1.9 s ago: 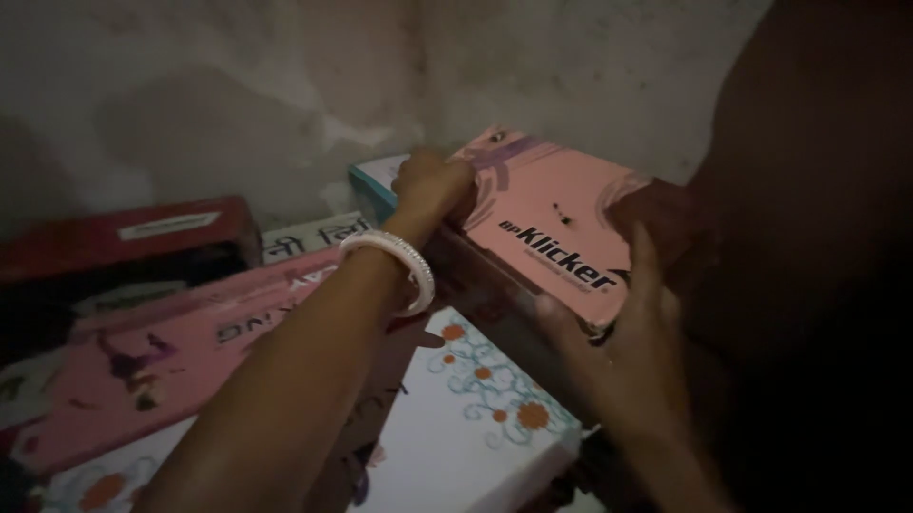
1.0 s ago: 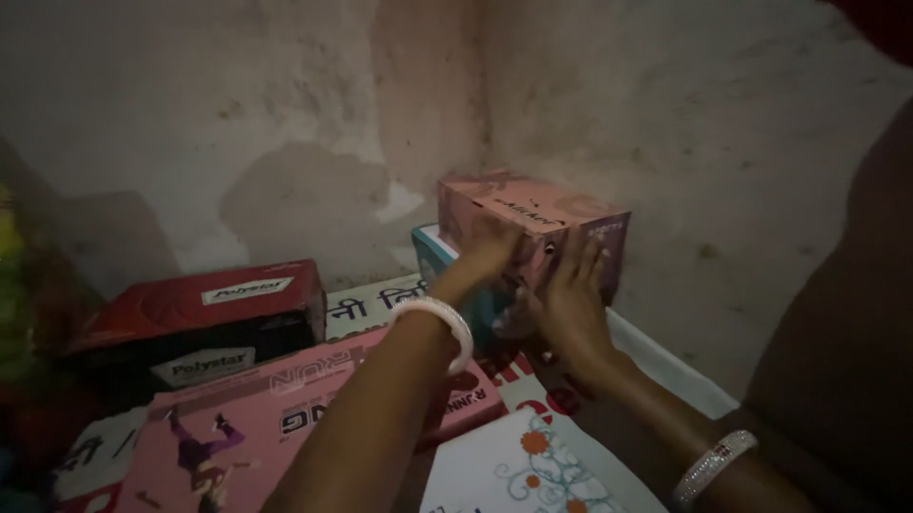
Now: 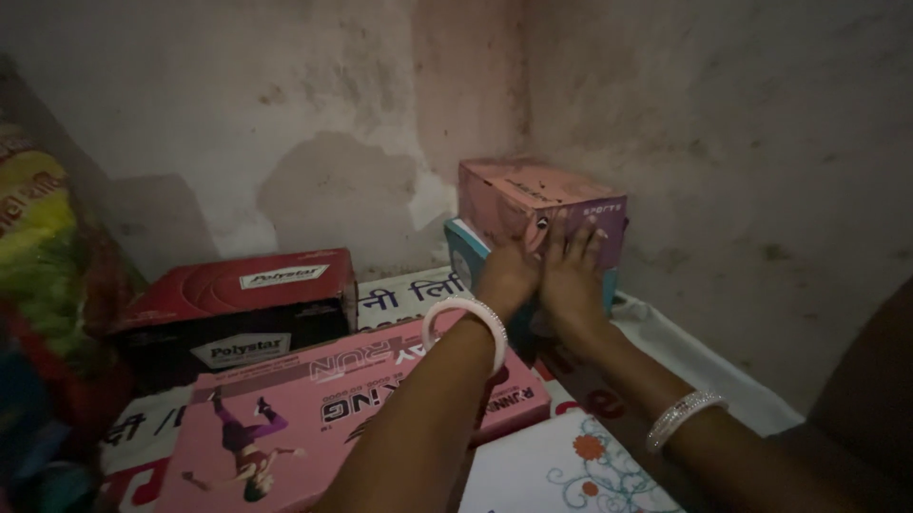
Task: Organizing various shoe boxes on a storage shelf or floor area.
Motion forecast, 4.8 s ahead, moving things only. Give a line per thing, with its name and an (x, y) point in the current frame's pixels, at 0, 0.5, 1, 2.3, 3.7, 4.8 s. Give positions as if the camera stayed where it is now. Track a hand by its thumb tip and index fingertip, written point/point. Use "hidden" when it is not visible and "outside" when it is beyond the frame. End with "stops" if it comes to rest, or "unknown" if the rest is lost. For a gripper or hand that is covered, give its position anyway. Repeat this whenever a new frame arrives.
left hand: (537, 254)/(527, 217) (540, 248)/(507, 228) (544, 247)/(530, 204) (558, 248)/(535, 203) (527, 242)/(521, 234) (535, 254)/(528, 222)
right hand: (542, 267)/(564, 214) (539, 289)/(554, 217) (542, 288)/(542, 234) (554, 267)/(573, 205) (569, 274)/(565, 231) (559, 284)/(560, 236)

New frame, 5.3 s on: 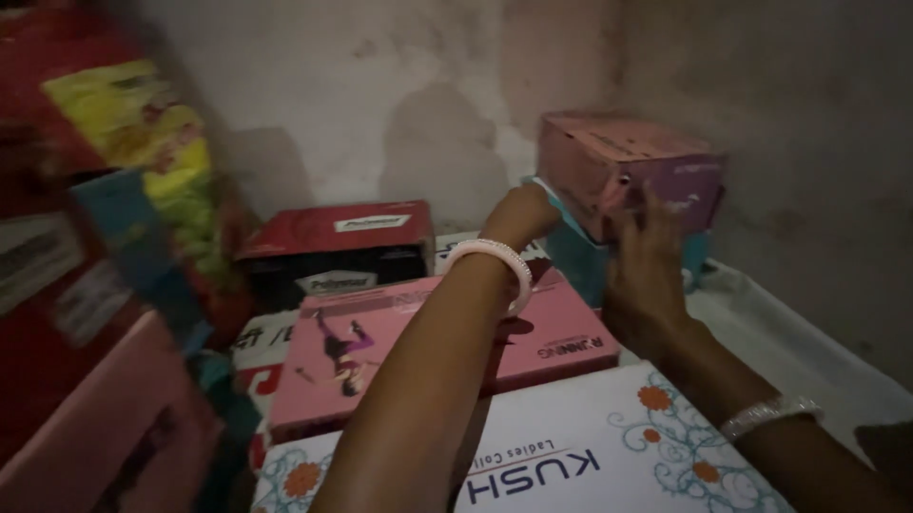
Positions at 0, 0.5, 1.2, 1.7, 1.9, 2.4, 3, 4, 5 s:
red and black Polystar shoe box: (340, 252) (340, 252) (331, 268) (333, 273) (331, 274) (358, 264) (455, 249) (478, 244) (482, 244)
left hand: (551, 206)/(543, 209) (429, 226)/(422, 223) (363, 232)/(341, 250) (357, 237)/(347, 260) (361, 240)/(359, 256) (361, 245)/(350, 231) (464, 250)/(468, 249) (494, 273)/(477, 264) (478, 290)/(459, 270)
right hand: (620, 261)/(617, 209) (607, 267)/(597, 218) (455, 268)/(444, 249) (449, 271)/(417, 264) (447, 271)/(405, 257) (439, 277)/(432, 266) (479, 289)/(480, 271) (524, 265)/(538, 254) (543, 280)/(522, 261)

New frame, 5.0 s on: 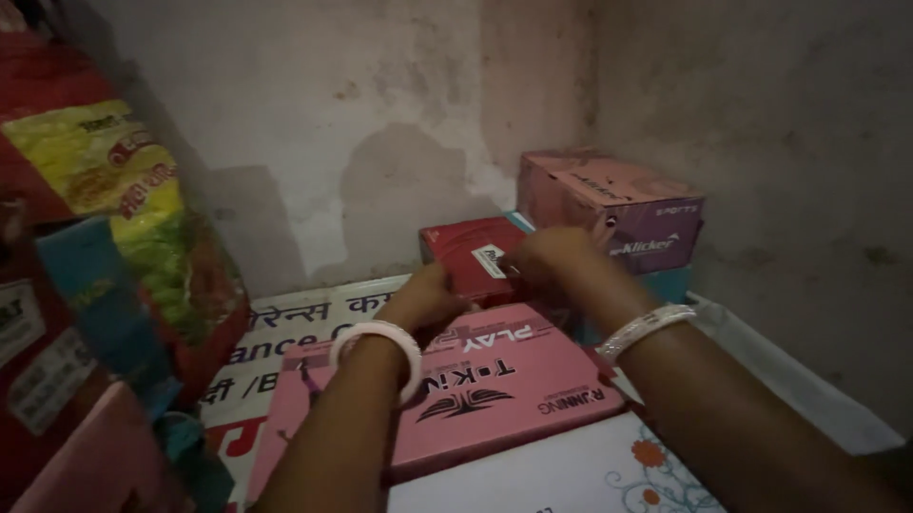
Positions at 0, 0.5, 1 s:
left hand: (477, 305)/(457, 287) (476, 296)/(459, 284) (460, 288)/(450, 286)
right hand: (538, 294)/(517, 277) (519, 292)/(513, 270) (508, 286)/(509, 275)

